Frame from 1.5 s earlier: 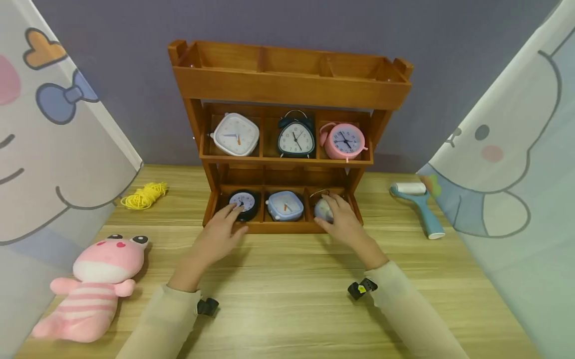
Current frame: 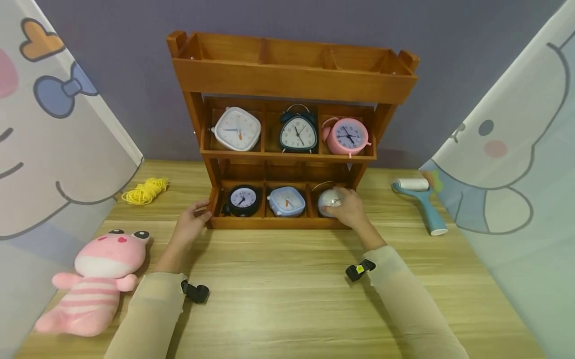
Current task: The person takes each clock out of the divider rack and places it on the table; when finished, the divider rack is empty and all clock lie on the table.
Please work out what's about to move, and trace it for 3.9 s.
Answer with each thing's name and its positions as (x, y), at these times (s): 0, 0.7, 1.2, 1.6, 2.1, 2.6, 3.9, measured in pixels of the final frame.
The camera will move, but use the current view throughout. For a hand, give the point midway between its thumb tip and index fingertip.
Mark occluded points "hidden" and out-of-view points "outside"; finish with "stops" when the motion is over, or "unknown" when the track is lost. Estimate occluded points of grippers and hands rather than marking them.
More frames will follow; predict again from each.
small round gray alarm clock: (331, 202) (351, 202) (378, 204) (382, 200) (376, 192) stops
right hand: (330, 198) (350, 196) (379, 198) (385, 193) (379, 184) (376, 184) (359, 192)

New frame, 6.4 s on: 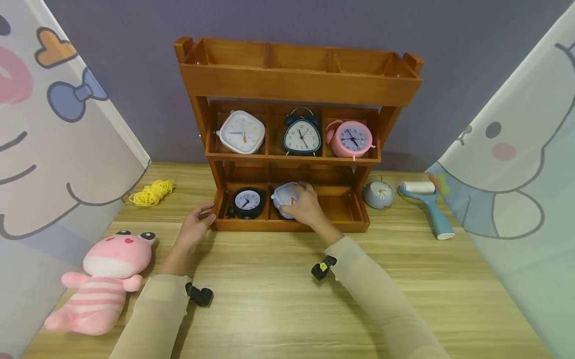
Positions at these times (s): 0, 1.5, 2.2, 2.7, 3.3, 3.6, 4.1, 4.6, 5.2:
light blue square alarm clock: (287, 199) (378, 207) (385, 219) stops
right hand: (284, 199) (381, 205) (389, 217) (386, 218) (384, 216) (370, 210) (325, 200) (280, 195) (240, 198)

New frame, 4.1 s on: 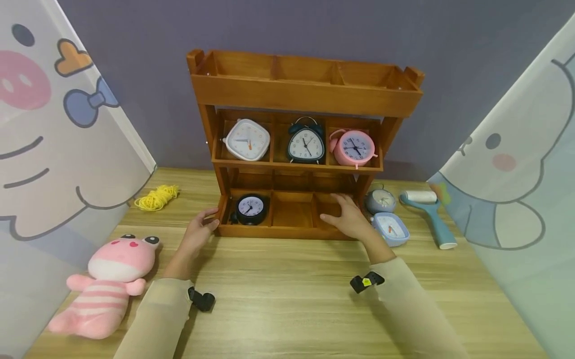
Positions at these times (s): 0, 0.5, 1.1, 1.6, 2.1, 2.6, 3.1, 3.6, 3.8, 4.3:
black round twin-bell alarm clock: (251, 208) (251, 208) (251, 208) (247, 208) (246, 208) (250, 206) (252, 199) (265, 207) (279, 211) (324, 230)
right hand: (327, 206) (284, 201) (244, 203) (241, 207) (241, 211) (245, 206) (246, 198) (261, 206) (274, 212) (322, 232)

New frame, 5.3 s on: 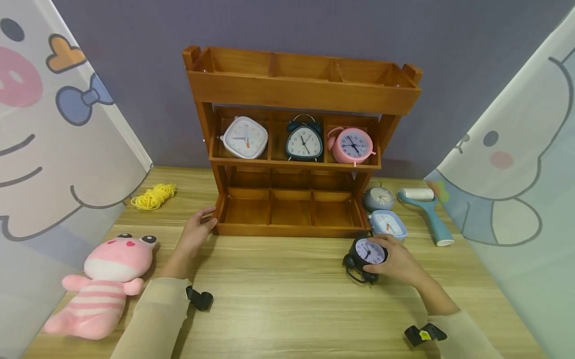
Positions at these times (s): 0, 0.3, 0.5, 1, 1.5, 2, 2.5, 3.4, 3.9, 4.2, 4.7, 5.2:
pink round twin-bell alarm clock: (352, 146) (352, 146) (352, 146) (352, 146) (352, 146) (352, 146) (349, 146) (350, 146) (354, 142) (357, 143) (357, 160) (351, 193)
right hand: (369, 258) (368, 257) (368, 257) (367, 256) (360, 211) (360, 157) (350, 144) (349, 144) (354, 140) (357, 139) (357, 158) (350, 194)

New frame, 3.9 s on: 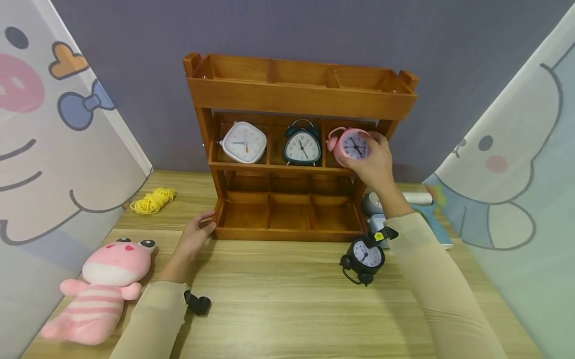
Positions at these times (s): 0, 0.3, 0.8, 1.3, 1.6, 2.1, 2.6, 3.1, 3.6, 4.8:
pink round twin-bell alarm clock: (352, 147) (355, 147) (355, 164) (349, 197) (343, 218) (329, 249) (323, 260) stops
right hand: (352, 144) (355, 143) (354, 162) (348, 197) (340, 221) (325, 253) (319, 267) (318, 268) (319, 257) (295, 149)

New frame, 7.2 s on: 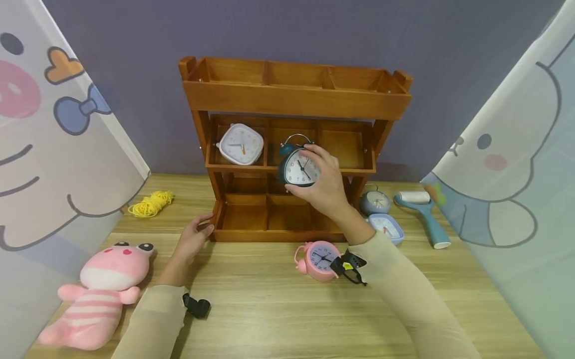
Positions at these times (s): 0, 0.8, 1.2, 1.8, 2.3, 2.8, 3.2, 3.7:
dark teal triangular alarm clock: (301, 168) (288, 229) (280, 259) stops
right hand: (291, 171) (277, 238) (270, 267) (266, 272) (265, 268) (267, 263) (261, 226) (242, 173)

